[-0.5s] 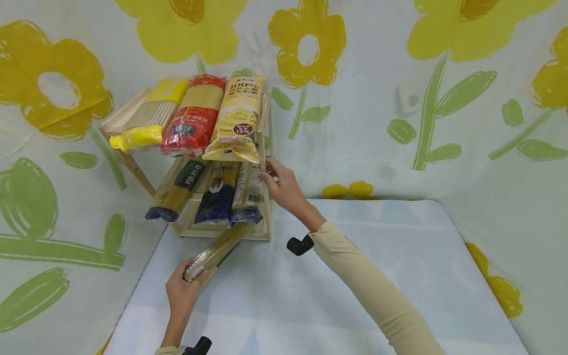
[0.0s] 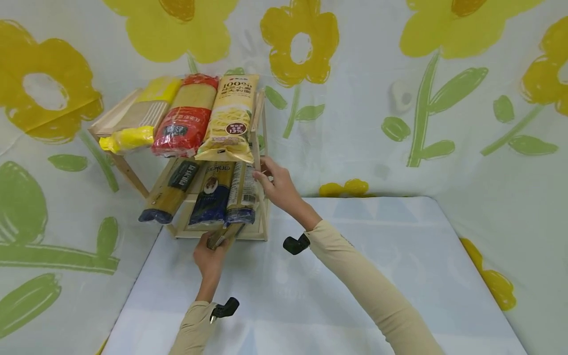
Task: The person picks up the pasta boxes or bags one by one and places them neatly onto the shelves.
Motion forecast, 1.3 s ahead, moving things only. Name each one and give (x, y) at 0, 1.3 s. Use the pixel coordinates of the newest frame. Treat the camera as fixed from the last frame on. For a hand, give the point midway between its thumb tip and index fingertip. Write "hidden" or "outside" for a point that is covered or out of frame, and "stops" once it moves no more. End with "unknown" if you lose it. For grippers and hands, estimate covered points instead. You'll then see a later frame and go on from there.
clear spaghetti bag with dark end: (228, 232) (248, 230)
left hand: (218, 236) (245, 229)

